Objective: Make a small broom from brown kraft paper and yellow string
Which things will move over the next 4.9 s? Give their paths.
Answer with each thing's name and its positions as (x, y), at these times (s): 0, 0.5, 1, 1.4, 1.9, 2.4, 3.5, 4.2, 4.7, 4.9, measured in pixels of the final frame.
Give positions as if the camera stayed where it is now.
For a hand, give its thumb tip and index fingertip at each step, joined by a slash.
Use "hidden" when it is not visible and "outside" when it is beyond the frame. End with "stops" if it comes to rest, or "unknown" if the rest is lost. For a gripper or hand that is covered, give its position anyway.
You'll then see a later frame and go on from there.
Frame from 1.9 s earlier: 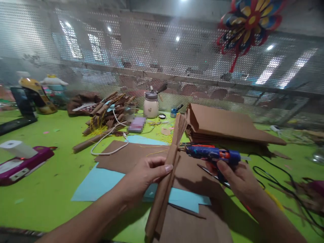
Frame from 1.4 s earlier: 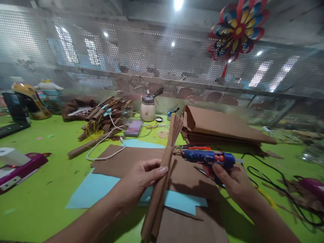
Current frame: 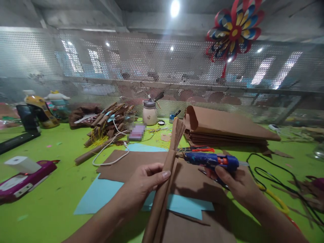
blue hot glue gun: (213, 161) (213, 160) (213, 161) (210, 168) (209, 169) (207, 161) (202, 171) (199, 173) (198, 176) (199, 170)
left hand: (172, 174)/(178, 169) (171, 172)/(178, 168) (172, 171)/(178, 168) (171, 173)/(178, 168) (171, 171)/(177, 168) (171, 172)/(177, 169) (168, 168)/(174, 166) (167, 166)/(171, 164) (167, 166)/(170, 167) (167, 167)/(171, 168)
right hand: (214, 169)/(209, 175) (215, 168)/(210, 178) (216, 168)/(213, 180) (213, 176)/(209, 182) (211, 179)/(206, 182) (211, 168)/(208, 180) (207, 176)/(204, 186) (203, 180)/(200, 187) (202, 184)/(200, 188) (202, 178)/(201, 185)

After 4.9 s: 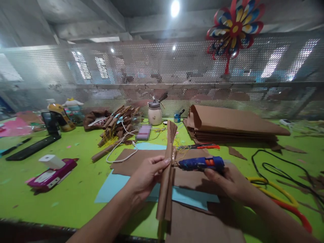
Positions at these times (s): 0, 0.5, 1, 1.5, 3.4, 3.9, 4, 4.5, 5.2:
brown kraft paper broom: (168, 171) (168, 171) (169, 173) (169, 173) (169, 166) (168, 166) (168, 165) (168, 166) (166, 162)
blue hot glue gun: (202, 164) (204, 168) (202, 167) (203, 167) (202, 168) (202, 179) (203, 172) (202, 180) (214, 153)
left hand: (172, 161)/(176, 162) (172, 161)/(174, 164) (173, 162)/(175, 165) (173, 163)/(175, 165) (171, 158)/(171, 160) (171, 158)/(169, 160) (171, 159)/(169, 161) (171, 159)/(169, 162) (168, 157)/(166, 157)
right hand: (205, 171)/(205, 177) (207, 174)/(205, 180) (204, 174)/(201, 180) (205, 174)/(199, 177) (206, 177)/(205, 181) (206, 188)/(209, 195) (206, 181)/(207, 187) (206, 190)/(208, 194) (213, 160)/(212, 167)

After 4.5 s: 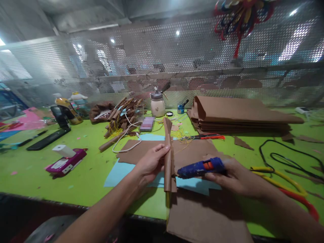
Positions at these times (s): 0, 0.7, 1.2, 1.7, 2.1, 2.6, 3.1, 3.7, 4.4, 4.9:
brown kraft paper broom: (169, 155) (168, 151) (165, 152) (173, 162) (175, 160) (175, 158) (176, 159) (174, 160) (179, 155) (180, 154)
blue hot glue gun: (201, 168) (215, 142) (203, 152) (212, 156) stops
left hand: (172, 148)/(171, 151) (169, 146)/(168, 147) (169, 147)/(169, 148) (176, 157)/(183, 159) (176, 156)/(182, 157) (178, 154)/(183, 160) (182, 157)/(183, 161) (181, 156)/(181, 163) (181, 159)/(184, 161) (184, 164)/(190, 154)
right hand: (207, 177)/(209, 181) (215, 149)/(213, 156) (209, 154)/(200, 145) (181, 147)/(177, 149) (182, 143)/(178, 147) (182, 141)/(181, 150) (182, 141)/(181, 149) (177, 148)/(176, 142) (176, 150)/(177, 150) (179, 147)/(180, 147)

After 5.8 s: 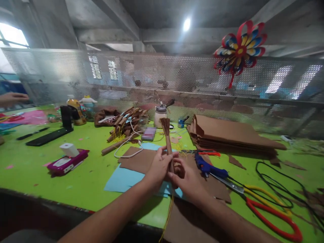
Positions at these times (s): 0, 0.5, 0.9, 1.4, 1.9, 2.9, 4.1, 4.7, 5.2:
brown kraft paper broom: (170, 154) (169, 154) (170, 154) (170, 153) (169, 148) (166, 148) stops
left hand: (176, 154)/(170, 148) (167, 148)/(170, 145) (167, 146)/(171, 145) (170, 148)/(174, 150) (173, 153)/(176, 153) (167, 145)/(169, 141) (173, 150)/(174, 151) stops
right hand: (167, 173)/(169, 163) (176, 173)/(168, 166) (180, 174)/(170, 170) (183, 175)/(172, 172) (176, 174)/(170, 168) (178, 172)/(175, 170) (183, 163)/(176, 168) (182, 166)/(176, 169) (178, 170)/(177, 176)

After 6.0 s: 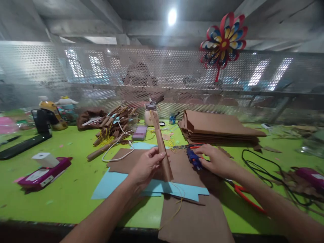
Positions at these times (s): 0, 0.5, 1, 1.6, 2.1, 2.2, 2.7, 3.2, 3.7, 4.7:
brown kraft paper broom: (161, 146) (160, 148) (165, 156) (169, 159) stops
blue hot glue gun: (194, 159) (196, 160) (203, 160) (198, 160) (197, 163) (197, 163) (197, 159) (197, 164) (197, 160) (197, 158)
left hand: (166, 153)/(165, 152) (166, 154)/(164, 153) (169, 158)/(169, 160) (173, 163)/(175, 165) stops
right hand: (200, 161)/(194, 159) (209, 166)/(194, 156) (208, 167)/(202, 172) (201, 167)/(200, 174) (202, 171)/(203, 180) (202, 170)/(203, 180) (201, 166)/(204, 176) (201, 171)/(205, 182) (202, 168)/(206, 180) (200, 165)/(198, 171)

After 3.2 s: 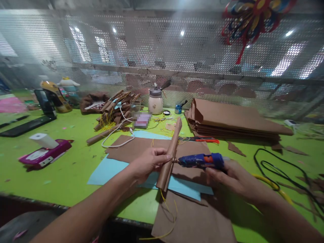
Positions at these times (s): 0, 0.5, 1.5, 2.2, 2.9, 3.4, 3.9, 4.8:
brown kraft paper broom: (171, 155) (172, 155) (171, 153) (170, 150) (176, 153) (176, 153) (172, 152) (167, 147)
blue hot glue gun: (202, 161) (203, 157) (203, 155) (204, 168) (202, 162) (205, 164) (204, 162) (198, 189)
left hand: (174, 158)/(175, 160) (176, 160)/(176, 161) (176, 158)/(176, 160) (173, 156)/(173, 157) (178, 163)/(180, 162) (179, 163)/(180, 161) (176, 159)/(177, 158) (170, 152)/(170, 152)
right hand: (207, 170)/(210, 182) (208, 167)/(211, 179) (206, 163)/(202, 169) (210, 176)/(204, 179) (208, 168)/(205, 176) (212, 172)/(210, 183) (210, 172)/(208, 176) (215, 196)/(198, 178)

